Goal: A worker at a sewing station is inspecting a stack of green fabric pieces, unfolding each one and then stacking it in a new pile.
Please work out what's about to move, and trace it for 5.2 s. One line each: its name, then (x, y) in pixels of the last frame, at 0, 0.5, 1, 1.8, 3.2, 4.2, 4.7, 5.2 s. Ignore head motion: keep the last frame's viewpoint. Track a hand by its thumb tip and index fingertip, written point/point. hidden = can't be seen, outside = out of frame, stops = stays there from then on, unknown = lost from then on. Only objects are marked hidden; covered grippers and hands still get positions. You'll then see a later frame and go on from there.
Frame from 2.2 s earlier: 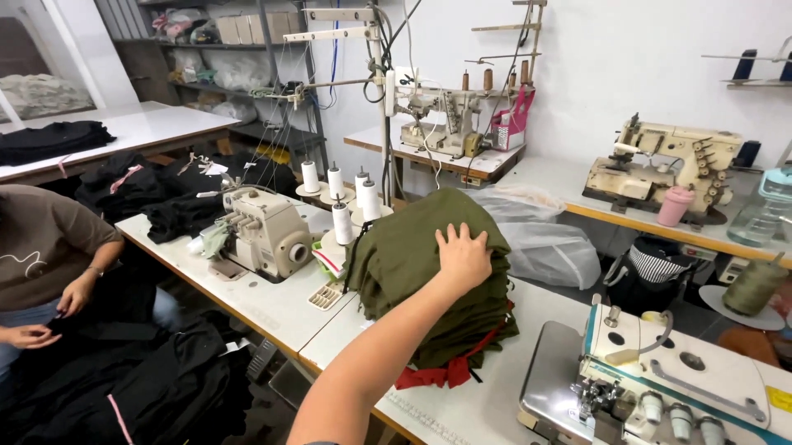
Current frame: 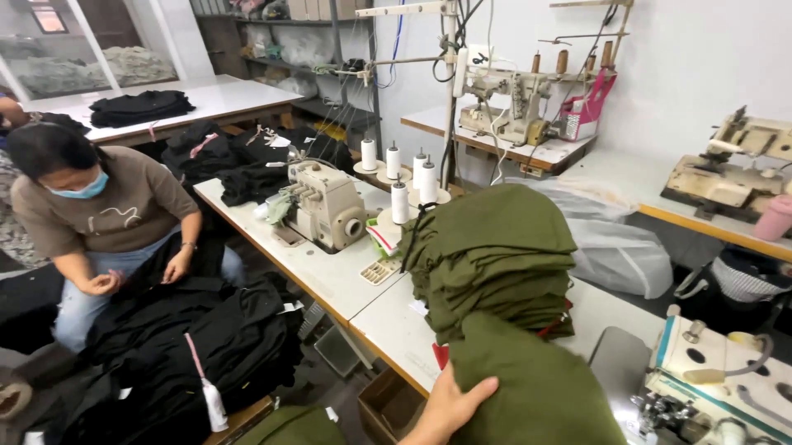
bunch of green fabric pieces: (532, 389) (504, 379) (505, 416) (508, 408) (531, 425) (530, 417) (527, 434) (527, 430)
folded green fabric strip: hidden hidden hidden hidden hidden (486, 351) outside outside
left hand: (494, 380)/(477, 349) (505, 390)/(477, 359) (443, 397)/(393, 382) (468, 421)/(469, 412) (513, 429)/(510, 384) (485, 339)/(494, 339) outside outside

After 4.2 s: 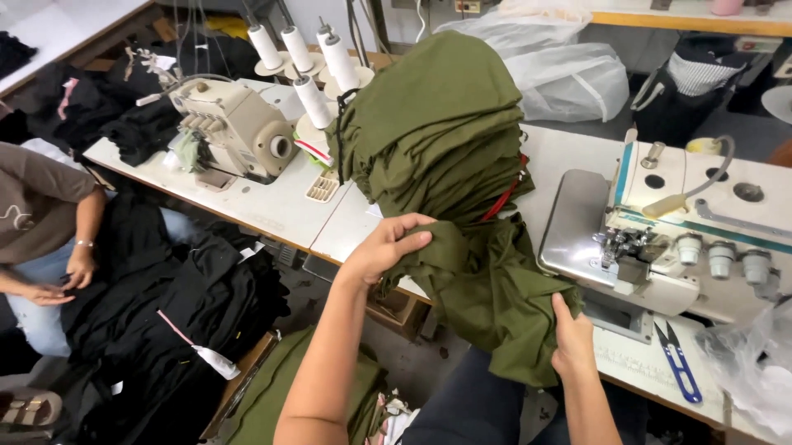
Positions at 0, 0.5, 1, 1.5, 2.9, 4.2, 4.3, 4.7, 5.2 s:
bunch of green fabric pieces: (495, 290) (500, 297) (500, 294) (488, 295) (507, 304) (510, 304) (493, 299) (489, 292) (489, 292)
folded green fabric strip: (436, 247) (503, 417) (487, 414) (482, 419) (476, 413) (476, 413) (476, 413) (476, 413) (531, 429)
left hand: (432, 235)/(443, 230) (498, 394)/(516, 390) (468, 401)/(470, 393) (457, 403)/(460, 397) (465, 329)/(462, 332) (466, 231)/(464, 235) (469, 234)/(467, 241) (541, 309)/(540, 307) (597, 441)/(596, 439)
right hand: (558, 293)/(550, 299) (571, 292)/(564, 299) (578, 290)/(572, 298) (536, 293)/(538, 294) (571, 305)/(577, 303) (578, 301)/(573, 292) (544, 275)/(538, 275) (549, 331)/(558, 290) (593, 444)/(592, 437)

